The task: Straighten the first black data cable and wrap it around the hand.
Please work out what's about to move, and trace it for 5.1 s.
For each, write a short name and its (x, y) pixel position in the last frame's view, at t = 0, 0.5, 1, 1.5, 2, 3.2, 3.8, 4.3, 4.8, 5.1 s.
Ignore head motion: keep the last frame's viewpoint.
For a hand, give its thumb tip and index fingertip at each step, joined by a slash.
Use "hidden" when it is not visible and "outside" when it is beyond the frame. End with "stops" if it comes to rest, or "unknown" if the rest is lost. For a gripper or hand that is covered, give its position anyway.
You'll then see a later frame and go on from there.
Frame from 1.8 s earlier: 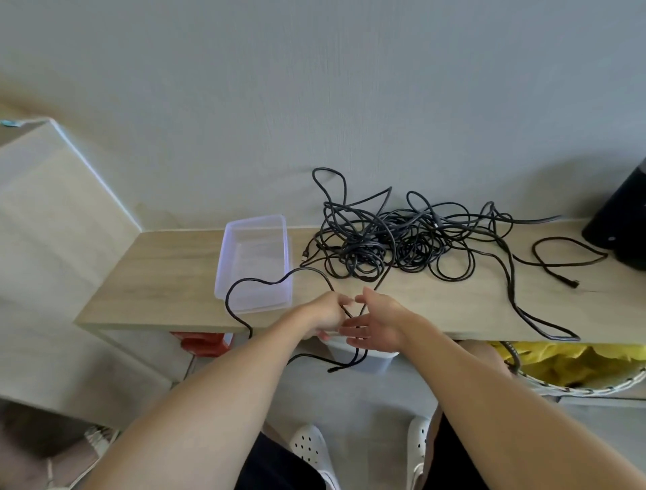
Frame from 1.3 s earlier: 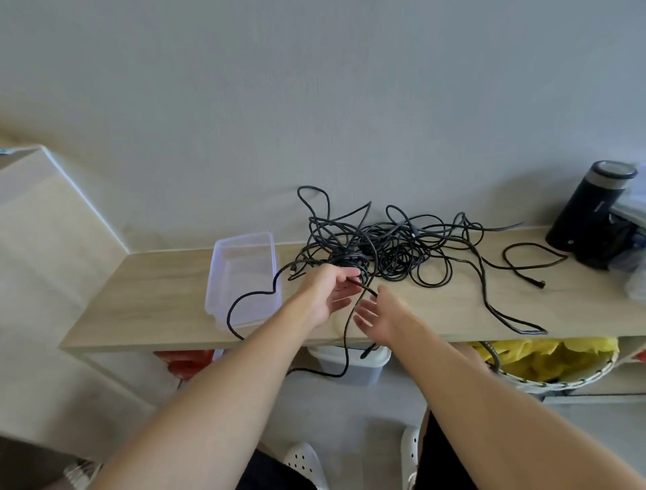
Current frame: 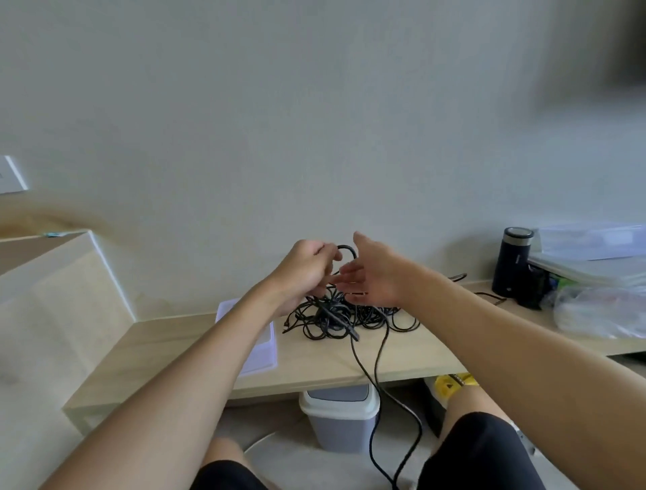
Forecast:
black data cable: (348, 249) (338, 272) (348, 266) (350, 269) (351, 263) (349, 247) (349, 259) (358, 258) (362, 272) (350, 270)
left hand: (330, 249)/(339, 262) (350, 260)/(352, 281) (319, 344)/(314, 358) (322, 316)/(324, 331) (337, 281)/(338, 304) (343, 244)/(351, 266) (351, 263)/(358, 275) (359, 272)/(361, 282) (361, 286)/(366, 297) (337, 312)/(338, 327)
right hand: (352, 240)/(336, 275) (336, 241)/(329, 247) (389, 224)/(388, 215) (376, 222)/(364, 226) (366, 208)/(354, 211) (356, 198)/(345, 198) (359, 217)/(354, 214) (355, 225)/(348, 226) (360, 238)/(352, 238) (357, 219)/(351, 217)

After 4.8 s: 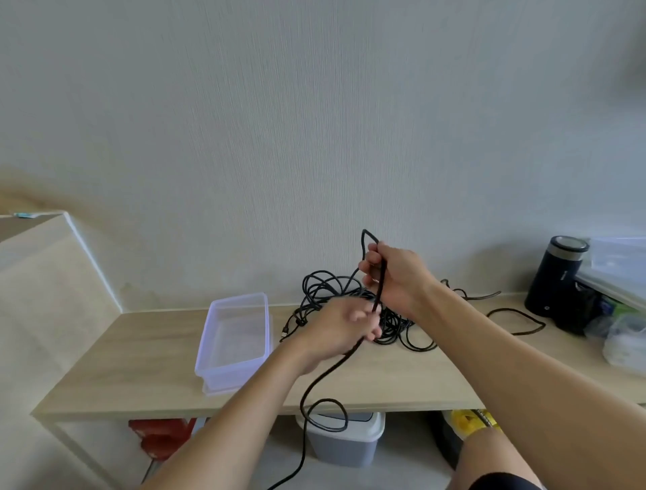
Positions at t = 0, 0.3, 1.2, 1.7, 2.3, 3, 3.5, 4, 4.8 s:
black data cable: (378, 295) (363, 290) (352, 271) (352, 272) (376, 276) (372, 257) (368, 264) (361, 248) (360, 281)
left hand: (376, 315)/(381, 328) (343, 338)/(343, 359) (345, 276)/(351, 296) (348, 287)/(351, 312) (349, 309)/(353, 327) (372, 266)/(374, 283) (377, 273)/(381, 290) (356, 253)/(363, 272) (374, 246)/(377, 261)
right hand: (377, 248)/(368, 249) (376, 225)/(369, 223) (359, 236)/(347, 239) (362, 228)/(353, 227) (404, 220)/(402, 219) (369, 234)/(367, 233) (379, 233)/(373, 233) (361, 240)/(353, 241) (373, 214)/(362, 218)

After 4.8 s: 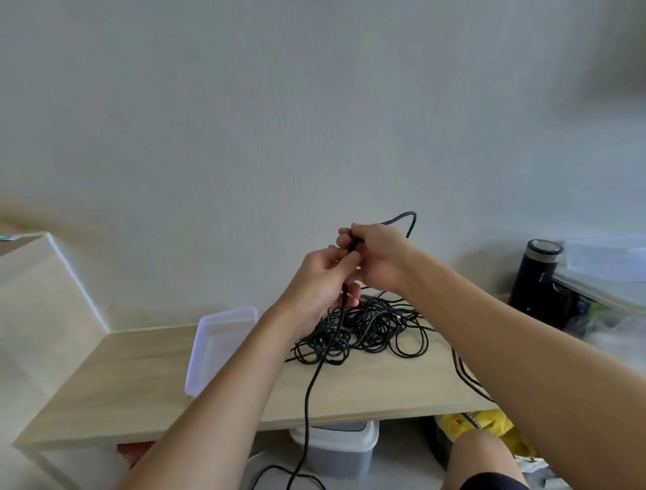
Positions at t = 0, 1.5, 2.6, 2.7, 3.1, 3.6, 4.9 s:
black data cable: (345, 293) (357, 268) (372, 271) (373, 257) (380, 272) (358, 287) (346, 281)
left hand: (357, 259)/(360, 274) (359, 290)/(361, 303) (364, 298)/(364, 319) (369, 269)/(376, 284) (376, 298)/(380, 308) (367, 247)/(376, 261) (358, 246)/(370, 257)
right hand: (356, 228)/(345, 232) (356, 199)/(345, 200) (378, 183)/(368, 181) (369, 192)/(360, 191) (374, 191)/(370, 183) (361, 203)/(350, 204) (339, 188)/(323, 198)

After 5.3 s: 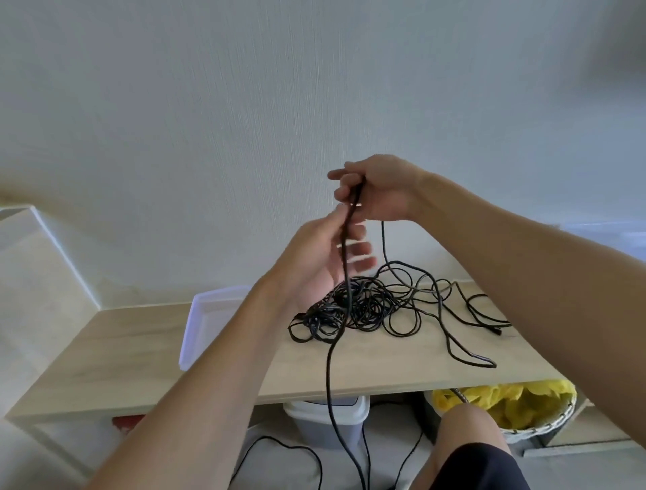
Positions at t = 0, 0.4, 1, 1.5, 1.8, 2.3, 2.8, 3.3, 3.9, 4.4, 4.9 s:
black data cable: (344, 253) (365, 255) (363, 244) (373, 244) (364, 224) (377, 248) (379, 248) (389, 273) (370, 293) (343, 298) (321, 355)
left hand: (355, 215)/(369, 223) (365, 236)/(381, 256) (353, 257)/(359, 275) (365, 268)/(372, 284) (359, 231)/(366, 244) (377, 215)/(388, 230) (385, 215)/(399, 225) (322, 248)/(328, 224) (310, 270)/(312, 266) (321, 300)/(323, 312) (331, 321)/(333, 286)
right hand: (349, 169)/(335, 176) (350, 184)/(342, 174) (352, 178)/(346, 172) (360, 176)/(354, 170) (350, 180)/(340, 178) (358, 190)/(350, 184) (362, 185)/(354, 185) (350, 238)/(337, 238) (350, 259)/(336, 265) (331, 295)/(325, 295) (327, 316)/(322, 324)

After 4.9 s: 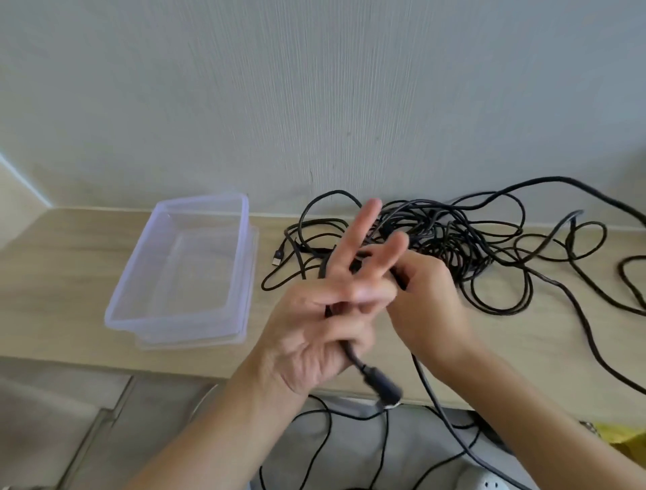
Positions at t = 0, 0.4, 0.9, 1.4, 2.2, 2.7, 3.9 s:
black data cable: (355, 359) (320, 289) (350, 295) (341, 290) (350, 300) (386, 294) (345, 287)
right hand: (373, 270)/(363, 289) (367, 249)/(348, 249) (351, 287)/(334, 295) (349, 269)/(344, 308) (372, 308)/(383, 335) (372, 299)/(369, 307) (361, 319)/(364, 346)

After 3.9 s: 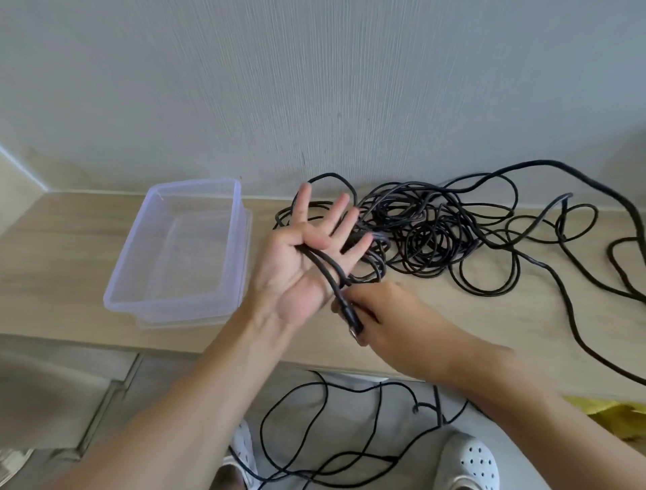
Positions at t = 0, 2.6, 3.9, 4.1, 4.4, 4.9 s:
black data cable: (331, 273) (336, 293) (321, 260) (314, 256) (332, 283) (316, 239)
left hand: (339, 253)/(328, 173) (323, 339)/(318, 329) (334, 286)/(357, 277) (340, 285)/(330, 298) (350, 337)/(387, 344) (309, 260)/(311, 150)
right hand: (348, 302)/(349, 328) (348, 285)/(349, 278) (359, 267)/(355, 278) (356, 261)/(350, 276) (367, 245)/(360, 253) (325, 301)/(334, 330)

